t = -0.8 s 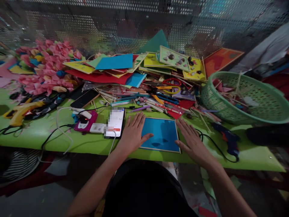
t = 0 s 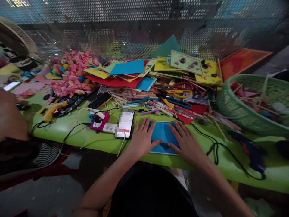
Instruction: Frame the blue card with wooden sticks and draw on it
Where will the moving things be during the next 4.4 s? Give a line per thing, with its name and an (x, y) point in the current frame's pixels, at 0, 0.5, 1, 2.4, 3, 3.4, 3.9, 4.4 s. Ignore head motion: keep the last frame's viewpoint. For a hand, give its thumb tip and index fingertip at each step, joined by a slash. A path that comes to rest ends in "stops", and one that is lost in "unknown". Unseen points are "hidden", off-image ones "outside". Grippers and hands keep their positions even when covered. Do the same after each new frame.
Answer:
left hand: (163, 140)/(156, 121) (163, 144)/(158, 124) (149, 145)/(142, 123) (152, 150)/(149, 130) (154, 146)/(150, 130) (155, 148)/(151, 131) (156, 151)/(152, 133) (157, 154)/(153, 134)
right hand: (168, 143)/(170, 126) (165, 142)/(167, 125) (183, 146)/(186, 126) (181, 152)/(185, 132) (201, 149)/(203, 134) (203, 146)/(205, 134) (209, 149)/(210, 140) (209, 150)/(209, 139)

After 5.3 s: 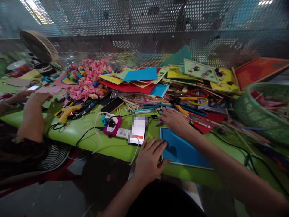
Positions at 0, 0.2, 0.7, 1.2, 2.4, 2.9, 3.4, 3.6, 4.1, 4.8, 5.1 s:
purple pen: hidden hidden (189, 148) (206, 161) (253, 159) (242, 149) (198, 141) (190, 139) (189, 140) (189, 135) (186, 135)
left hand: (168, 158)/(168, 143) (164, 147)/(165, 133) (175, 146)/(177, 148) (189, 164)/(181, 164) (174, 161)/(171, 168) (176, 166)/(176, 163) (181, 168)/(180, 163) stops
right hand: (162, 120)/(161, 120) (165, 122)/(164, 122) (191, 149)/(185, 143) (206, 160)/(194, 158) (253, 150)/(240, 164) (244, 146)/(232, 140) (192, 137)/(189, 136) (182, 135)/(184, 136) (178, 135)/(182, 138) (178, 131)/(183, 134) (176, 129)/(180, 133)

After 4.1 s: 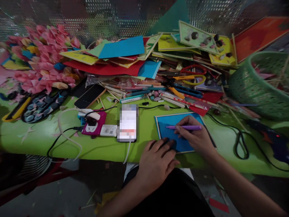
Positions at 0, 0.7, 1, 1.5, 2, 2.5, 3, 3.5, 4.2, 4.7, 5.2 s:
purple pen: (185, 127) (185, 122) (181, 121) (178, 123) (179, 123) (178, 123) (183, 122) (180, 124) (185, 122) (201, 132) (190, 141)
left hand: (177, 160)/(176, 153) (177, 160)/(176, 153) (177, 161)/(176, 153) (179, 161)/(176, 153) (179, 160)/(176, 152) (178, 160)/(176, 153) (178, 160)/(176, 152) (178, 160)/(177, 152) (177, 161)/(177, 153) (166, 143)/(166, 142) (166, 147)/(171, 144)
right hand: (175, 125)/(179, 127) (175, 120)/(179, 123) (172, 119)/(176, 121) (169, 121)/(173, 123) (169, 122)/(173, 124) (170, 122)/(173, 124) (173, 120)/(178, 122) (171, 122)/(175, 124) (177, 120)/(181, 122) (199, 129)/(196, 128) (187, 140)/(187, 139)

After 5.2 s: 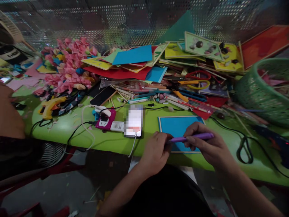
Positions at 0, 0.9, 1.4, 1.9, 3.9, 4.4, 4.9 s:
purple pen: (191, 138) (191, 110) hidden hidden (156, 104) stops
dark teal pen: (144, 95) (144, 95) (144, 95) (144, 95) (229, 122) (190, 129) (187, 130)
left hand: (168, 144)/(173, 141) (165, 137)/(163, 125) (168, 141)/(169, 130) (168, 141)/(170, 130) (174, 151)/(168, 155) (176, 152)/(174, 148) (176, 152)/(173, 149)
right hand: (187, 137)/(187, 137) (185, 112)/(186, 107) (155, 96)/(152, 97) (150, 93)/(148, 93) (234, 113)/(221, 120) (178, 122)/(182, 124) (173, 123)/(178, 125)

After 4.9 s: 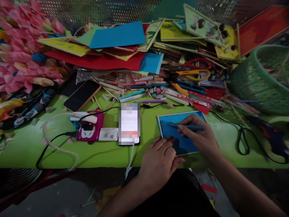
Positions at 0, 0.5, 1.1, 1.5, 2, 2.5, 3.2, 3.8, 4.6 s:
dark teal pen: (186, 127) (193, 127) (194, 127) (189, 128) (192, 127) (196, 127) (188, 133) (198, 130) (189, 129)
right hand: (177, 125)/(182, 125) (181, 122)/(186, 125) (184, 123)/(187, 126) (181, 124)/(184, 127) (184, 123)/(187, 126) (187, 122)/(191, 126) (178, 130)/(183, 132) (188, 125)/(192, 129) (180, 126)/(183, 127)

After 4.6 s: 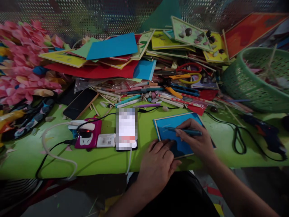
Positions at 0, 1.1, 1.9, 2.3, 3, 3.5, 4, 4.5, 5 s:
dark teal pen: (185, 131) (192, 129) (194, 131) (192, 131) (197, 131) (184, 132) (182, 132) (180, 132) (181, 134)
right hand: (175, 129)/(178, 130) (182, 125)/(185, 128) (185, 127)/(188, 130) (184, 127)/(187, 132) (187, 126)/(190, 130) (175, 132)/(178, 131) (173, 131)/(176, 131) (172, 132)/(174, 131) (172, 134)/(174, 134)

